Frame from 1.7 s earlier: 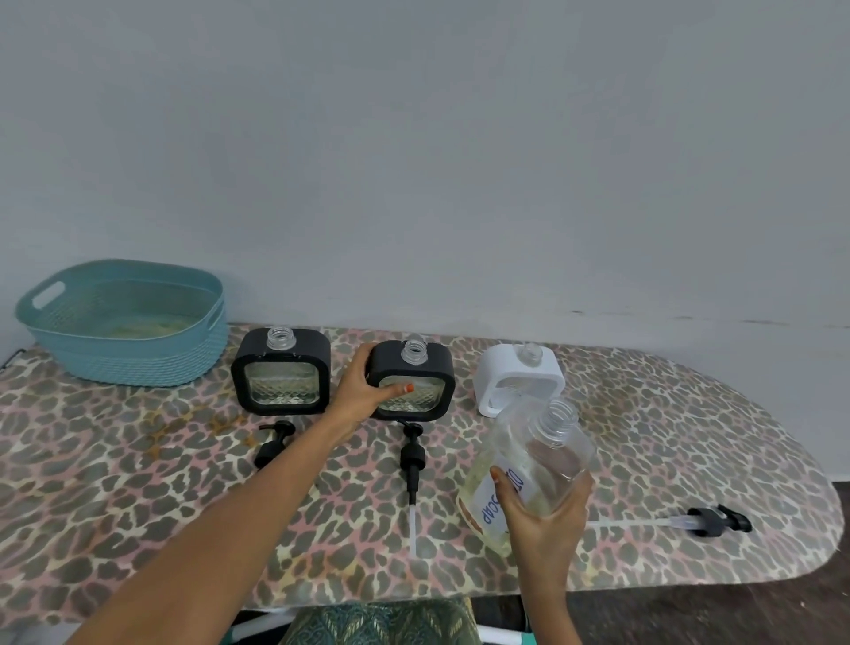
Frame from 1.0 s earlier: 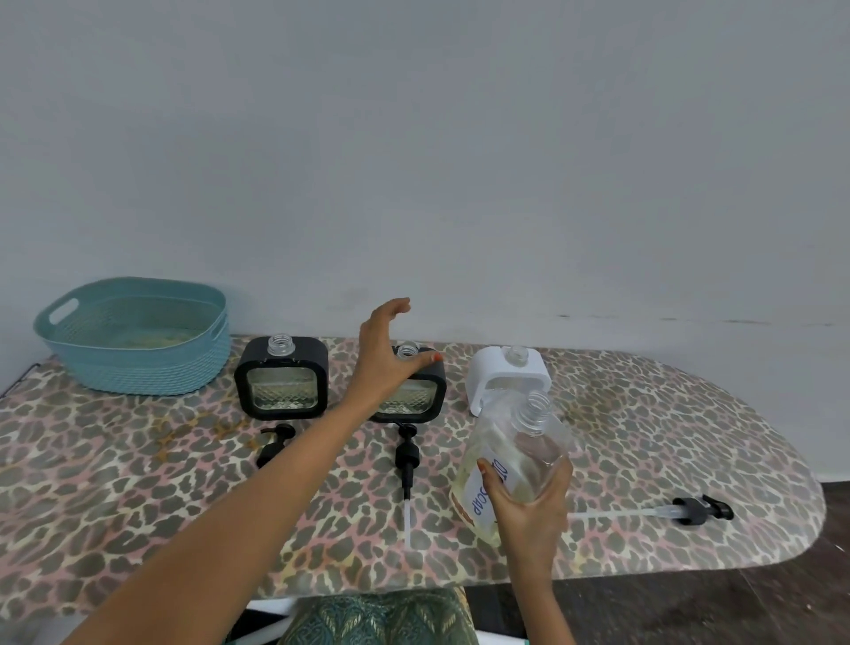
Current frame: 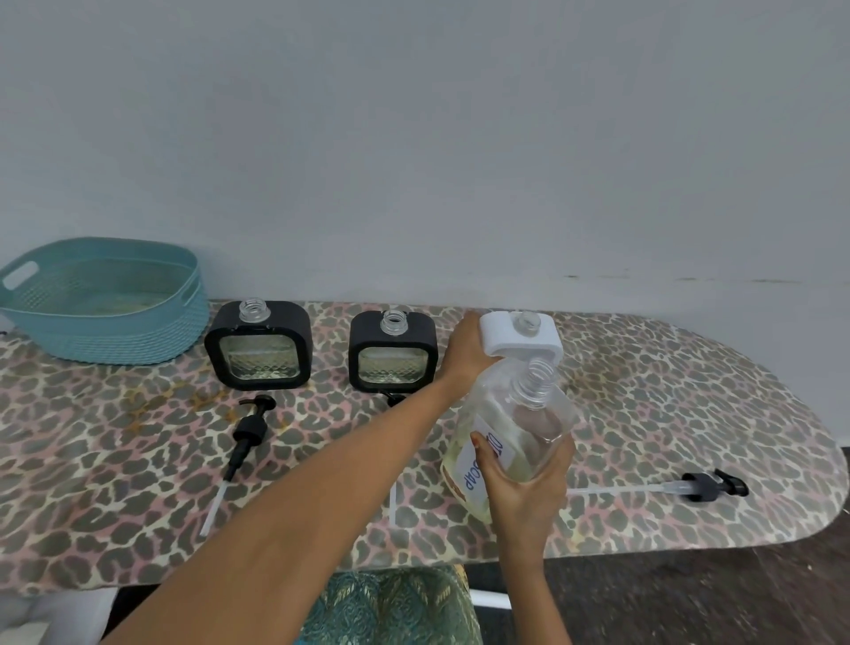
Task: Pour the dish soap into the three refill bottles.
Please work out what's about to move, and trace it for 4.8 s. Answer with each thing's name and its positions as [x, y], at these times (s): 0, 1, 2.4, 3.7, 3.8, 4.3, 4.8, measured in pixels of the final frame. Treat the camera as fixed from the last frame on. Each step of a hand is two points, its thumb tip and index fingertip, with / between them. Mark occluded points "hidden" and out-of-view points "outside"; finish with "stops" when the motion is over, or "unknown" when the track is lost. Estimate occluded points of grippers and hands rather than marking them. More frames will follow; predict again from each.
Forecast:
clear dish soap bottle: [509, 438] [505, 442] [431, 428] [483, 419] [485, 418] [491, 415] [498, 411]
white square refill bottle: [522, 342] [362, 378] [258, 539] [269, 550] [272, 548] [296, 539] [301, 535]
left hand: [518, 352]/[498, 326] [365, 387]/[334, 330] [271, 528]/[299, 444] [290, 534]/[314, 459] [295, 535]/[313, 459] [313, 524]/[319, 459] [314, 523]/[322, 456]
right hand: [482, 434]/[542, 412] [458, 437]/[531, 411] [413, 458]/[438, 368] [480, 438]/[435, 375] [481, 440]/[436, 376] [490, 434]/[440, 375] [485, 430]/[446, 369]

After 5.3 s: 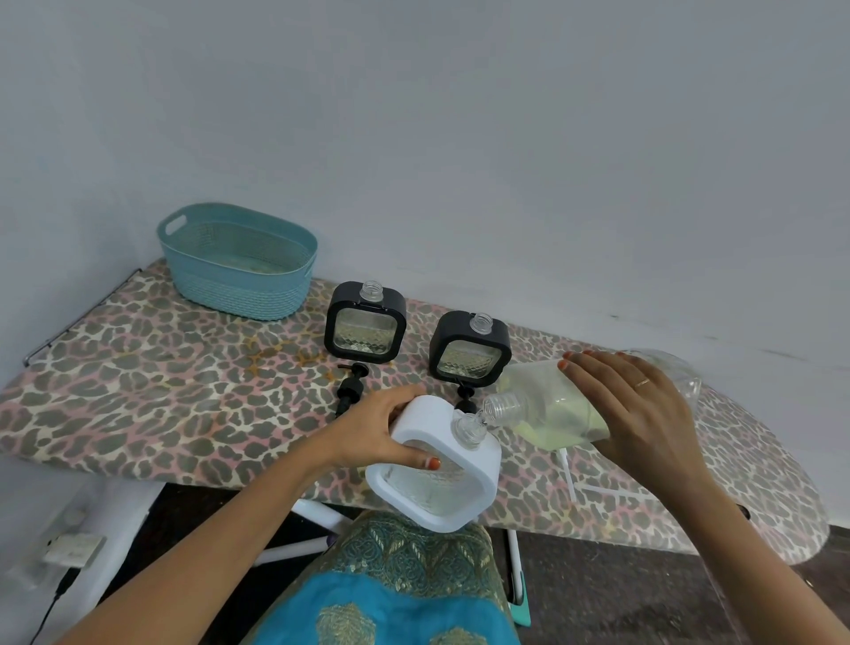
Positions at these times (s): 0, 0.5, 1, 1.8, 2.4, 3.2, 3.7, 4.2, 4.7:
clear dish soap bottle: [592, 399] [599, 395] [605, 391] [613, 387] [617, 384] [620, 382] [624, 380] [627, 378] [630, 376]
right hand: [572, 415]/[565, 359] [583, 414]/[570, 354] [588, 408]/[575, 352] [599, 400]/[582, 348] [597, 403]/[585, 346] [605, 404]/[586, 345] [611, 403]/[590, 344] [614, 405]/[592, 341] [617, 399]/[594, 338]

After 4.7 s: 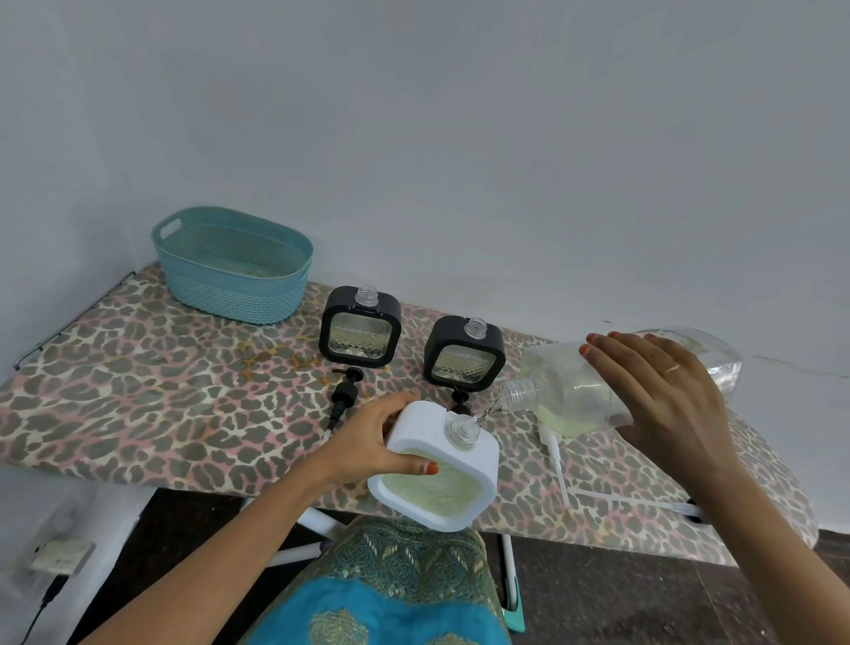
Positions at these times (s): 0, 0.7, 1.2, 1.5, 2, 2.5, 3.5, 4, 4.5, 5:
clear dish soap bottle: [622, 380] [625, 379] [626, 377] [629, 375] [632, 371] [632, 372] [626, 371] [625, 368] [626, 363] [620, 360]
white square refill bottle: [434, 465] [434, 467] [436, 468] [436, 468] [437, 469] [439, 468] [444, 472] stops
left hand: [437, 466]/[436, 415] [437, 467]/[432, 417] [442, 467]/[430, 420] [443, 469]/[431, 420] [444, 470]/[432, 418] [445, 468]/[435, 418] [451, 473]/[441, 422] stops
right hand: [609, 404]/[586, 343] [614, 405]/[588, 344] [613, 404]/[588, 342] [616, 395]/[590, 339] [622, 392]/[592, 338] [622, 396]/[591, 338] [617, 380]/[580, 340] [618, 381]/[575, 340] [616, 376]/[567, 342] [610, 363]/[558, 341]

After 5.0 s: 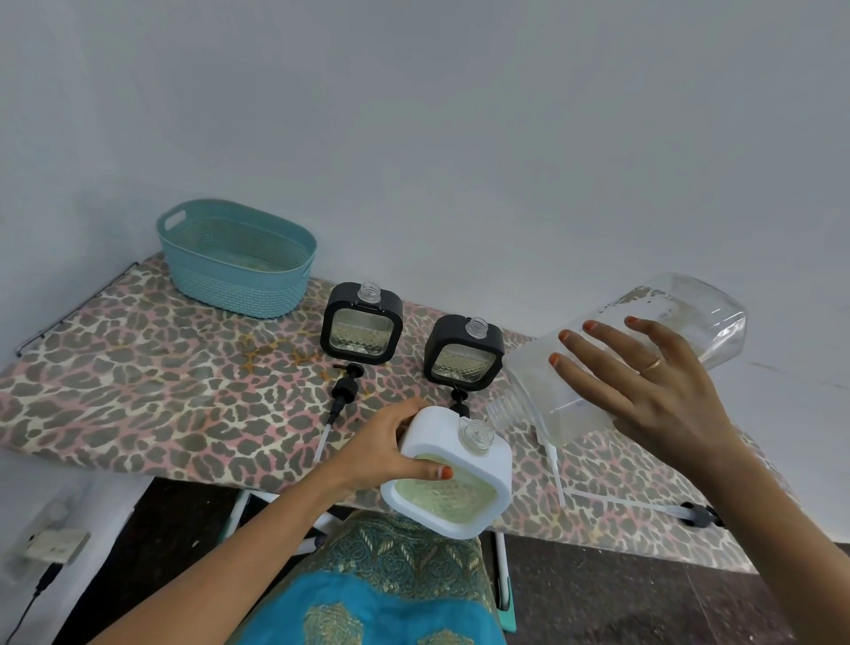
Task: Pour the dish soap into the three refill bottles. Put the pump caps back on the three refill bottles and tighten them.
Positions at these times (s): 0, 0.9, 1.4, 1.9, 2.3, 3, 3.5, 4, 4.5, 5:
clear dish soap bottle: [620, 362] [603, 385] [571, 407] [648, 433] [666, 439] [677, 425] [666, 392] [655, 391] [645, 397] [645, 397]
white square refill bottle: [448, 472] [450, 472] [470, 459] [532, 404] [576, 372] [559, 378] stops
left hand: [451, 471]/[452, 417] [455, 474]/[444, 421] [474, 464]/[465, 402] [532, 404]/[519, 356] [577, 370]/[561, 338] [561, 380]/[545, 349] [557, 381]/[540, 349] [558, 380]/[542, 350] [568, 378]/[559, 323] [554, 385]/[546, 330]
right hand: [611, 365]/[560, 342] [601, 391]/[557, 359] [551, 440]/[598, 375] [616, 439]/[672, 396] [646, 440]/[683, 411] [658, 421]/[696, 402] [648, 385]/[690, 377] [640, 389]/[670, 381] [658, 393]/[720, 381] [619, 400]/[671, 378]

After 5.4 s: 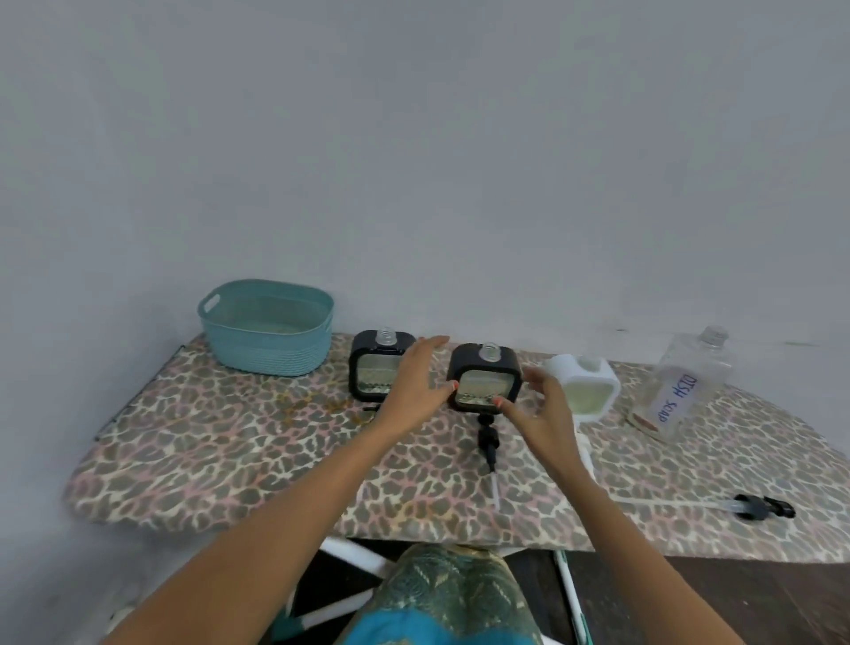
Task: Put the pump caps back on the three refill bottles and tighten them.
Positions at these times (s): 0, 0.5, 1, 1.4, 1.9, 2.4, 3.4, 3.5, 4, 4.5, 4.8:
black pump cap: [371, 408] [371, 408] [373, 441] [399, 343] [397, 275] [384, 323] stops
left hand: [457, 376]/[446, 334] [379, 347]/[355, 310] [387, 350]/[370, 317] [384, 352]/[373, 324] [383, 354]/[379, 328] stops
right hand: [495, 397]/[521, 368] [380, 410]/[398, 405] [366, 415]/[376, 433] [393, 323]/[400, 324] [396, 267]/[404, 260] [381, 328]/[385, 317] [379, 338]/[385, 324] [373, 336]/[390, 323] [381, 338]/[387, 324] [382, 337]/[379, 322] [370, 333]/[392, 323]

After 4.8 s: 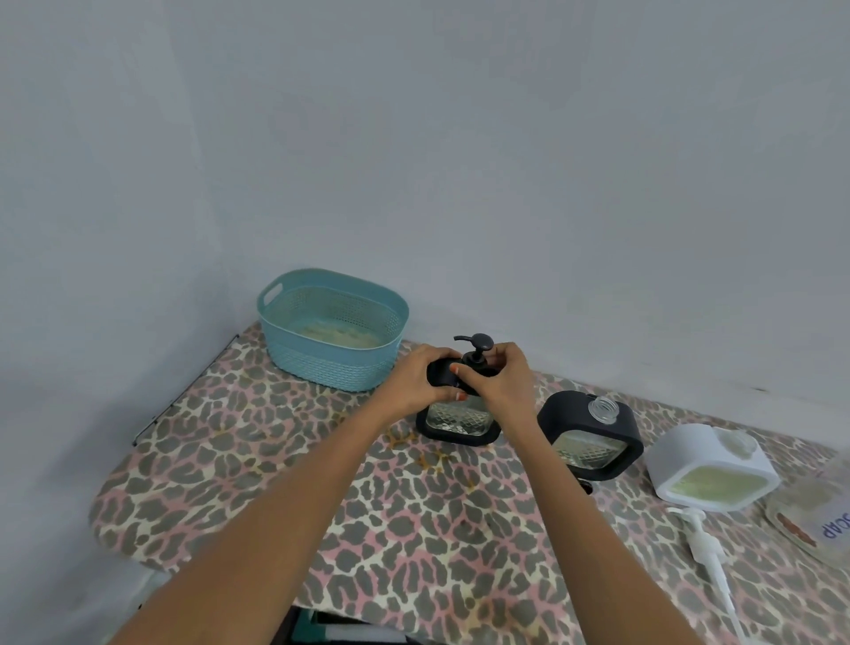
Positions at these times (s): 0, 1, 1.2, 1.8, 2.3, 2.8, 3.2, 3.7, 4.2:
black pump cap: [587, 488] [587, 488] [587, 488] [587, 488] [587, 488] [587, 488] [587, 488] [587, 537] [628, 503]
left hand: [466, 392]/[462, 354] [466, 393]/[461, 354] [468, 392]/[462, 357] [468, 394]/[466, 358] [468, 394]/[463, 356] [486, 399]/[483, 373] [579, 417]/[569, 377] [592, 426]/[573, 382] [594, 430]/[576, 385]
right hand: [454, 362]/[481, 352] [467, 372]/[463, 353] [461, 369]/[470, 354] [454, 358]/[482, 353] [479, 371]/[488, 360] [549, 398]/[549, 395] [612, 455]/[613, 452] [570, 494]/[580, 519] [606, 460]/[624, 478]

